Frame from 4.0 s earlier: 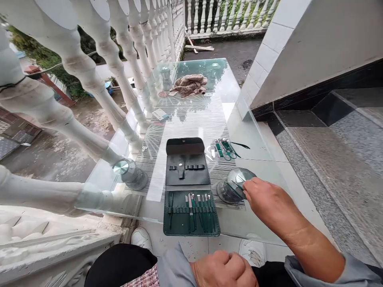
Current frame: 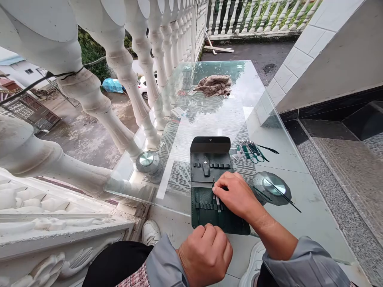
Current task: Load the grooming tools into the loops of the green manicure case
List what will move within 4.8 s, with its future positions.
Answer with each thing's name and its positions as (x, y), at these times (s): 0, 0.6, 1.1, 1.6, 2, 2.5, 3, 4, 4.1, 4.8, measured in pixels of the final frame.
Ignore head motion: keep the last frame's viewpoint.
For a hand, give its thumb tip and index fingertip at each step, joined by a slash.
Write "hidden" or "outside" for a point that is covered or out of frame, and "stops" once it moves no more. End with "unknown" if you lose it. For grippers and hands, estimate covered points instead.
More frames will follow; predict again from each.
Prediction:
slim green manicure tool: (213, 191) (211, 195) (210, 194) (210, 198) (210, 199) (212, 205) (212, 205) (212, 205) (212, 205) hidden
thin steel-tipped manicure pick: (274, 186) (274, 186) (274, 186) (274, 186) (274, 186) (274, 186) (274, 186) (270, 178) (261, 179) (202, 187)
left hand: (224, 244)/(223, 240) (230, 252)/(227, 240) (231, 252)/(228, 240) (229, 249)/(227, 240) (229, 249)/(227, 239) (228, 253)/(225, 243) (248, 281)/(240, 273) (255, 280)/(245, 278) (256, 282)/(245, 280) unknown
right hand: (217, 186)/(218, 197) (214, 184)/(214, 194) (207, 178)/(210, 186) (211, 182)/(209, 188) (215, 183)/(206, 190) (224, 178)/(213, 178) (290, 183)/(289, 184) (271, 184)/(273, 186) (262, 182)/(261, 179) (202, 184)/(203, 186)

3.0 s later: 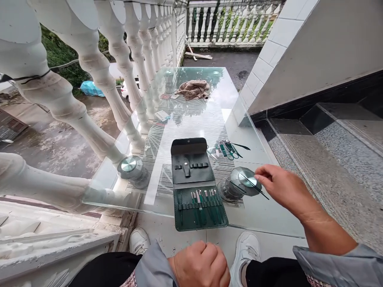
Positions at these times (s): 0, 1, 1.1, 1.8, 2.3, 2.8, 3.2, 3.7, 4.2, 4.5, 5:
thin steel-tipped manicure pick: (248, 179) (242, 173) (235, 175) (184, 188) (184, 185) (184, 186) (184, 186) (184, 187) (183, 196) stops
right hand: (258, 176)/(258, 177) (243, 178)/(245, 180) (235, 178)/(235, 175) (183, 185)/(185, 187) (184, 185)/(184, 186) (184, 185)/(183, 184) (184, 185)/(182, 186) (183, 185)/(184, 192) (187, 188)/(188, 196) (189, 184)/(184, 185) (188, 189)/(189, 195)

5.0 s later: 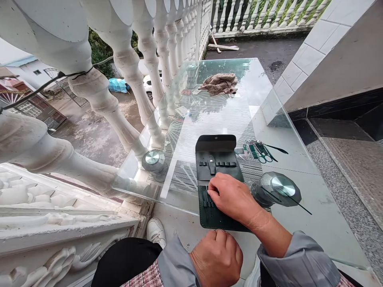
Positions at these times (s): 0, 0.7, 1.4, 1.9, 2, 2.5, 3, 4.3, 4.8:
thin steel-tipped manicure pick: (208, 196) (208, 199) (204, 199) (204, 199) (203, 198) (204, 199) (204, 198) (201, 200) (204, 198)
left hand: (234, 252)/(232, 250) (232, 249)/(231, 245) (232, 246)/(231, 246) (232, 247)/(230, 245) (232, 247)/(230, 244) (230, 246)/(229, 245) (233, 247)/(230, 249) (232, 247)/(227, 251) (233, 252)/(230, 251)
right hand: (213, 187)/(214, 194) (214, 189)/(210, 197) (221, 194)/(205, 193) (218, 199)/(207, 201) (217, 197)/(207, 199) (217, 198)/(209, 204) (205, 187)/(208, 194) (207, 189)/(206, 195) (220, 179)/(220, 182)

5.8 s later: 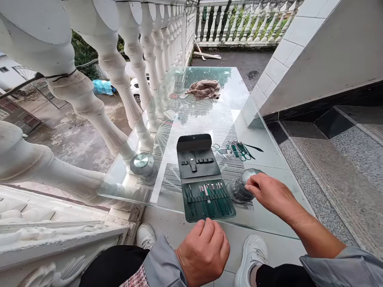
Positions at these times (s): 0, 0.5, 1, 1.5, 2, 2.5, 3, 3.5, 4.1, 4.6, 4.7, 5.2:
short green manicure pick: (243, 186) (248, 186) (239, 190) (219, 211) (216, 192) (196, 188) (196, 191) (195, 191) (194, 194) (194, 195) stops
left hand: (224, 244)/(224, 231) (229, 246)/(229, 234) (233, 237)/(232, 239) (223, 223)/(219, 234) (233, 239)/(232, 254) (211, 217)/(218, 233) (210, 217)/(219, 233) (210, 218)/(218, 236) (210, 217)/(219, 236) (209, 217)/(219, 236) (208, 216)/(219, 235) (206, 214)/(217, 235)
right hand: (249, 185)/(252, 191) (254, 187)/(253, 194) (241, 192)/(240, 186) (220, 204)/(222, 199) (213, 189)/(219, 183) (196, 180)/(200, 170) (197, 185)/(194, 173) (201, 178)/(196, 166) (198, 182)/(186, 176) (197, 180)/(185, 177) (198, 182)/(186, 180) (222, 166)/(217, 157)

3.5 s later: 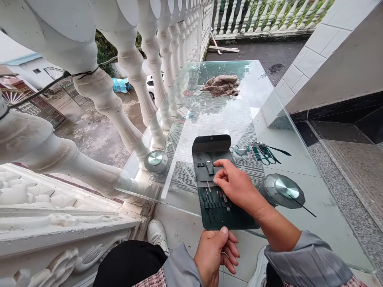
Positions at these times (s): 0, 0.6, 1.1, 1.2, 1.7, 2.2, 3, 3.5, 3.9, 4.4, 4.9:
long green manicure pick: (302, 206) (302, 206) (302, 206) (302, 206) (303, 204) (303, 202) (252, 189) (217, 191) stops
left hand: (230, 224)/(237, 243) (230, 223)/(237, 243) (228, 222)/(238, 243) (227, 221)/(237, 243) (225, 219)/(236, 242) (228, 218)/(238, 240) (232, 219)/(242, 242) (234, 225)/(244, 249) stops
right hand: (218, 180)/(213, 167) (214, 184)/(202, 176) (214, 181)/(201, 178) (215, 183)/(202, 180) (243, 168)/(238, 158) (298, 197)/(300, 199) (248, 186)/(244, 176) (216, 188)/(211, 178) (216, 187)/(210, 177) (215, 183)/(212, 179) (215, 183)/(213, 179)

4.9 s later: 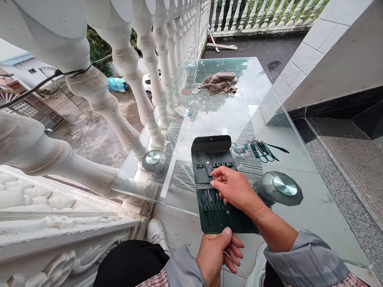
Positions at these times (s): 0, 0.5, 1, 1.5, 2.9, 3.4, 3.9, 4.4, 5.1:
green manicure case: (220, 186) (220, 187) (228, 194) (228, 194) (231, 204) (231, 203) (233, 204) (237, 206) (236, 204)
long green manicure pick: (214, 188) (215, 189) (217, 193) (220, 194) (224, 210) (223, 211) (223, 212) (225, 212) (226, 217)
left hand: (230, 223)/(242, 248) (223, 220)/(230, 230) (223, 224)/(226, 233) (225, 225)/(226, 235) (214, 227)/(211, 221) (217, 225)/(212, 220) (220, 230)/(217, 229) (223, 232)/(218, 227) (224, 230)/(220, 225)
right hand: (213, 182)/(211, 178) (213, 185)/(212, 182) (218, 190)/(218, 186) (219, 191)/(222, 187) (225, 200)/(231, 200) (224, 198)/(229, 198) (224, 203)/(230, 200) (226, 202)/(233, 200) (226, 209)/(228, 212)

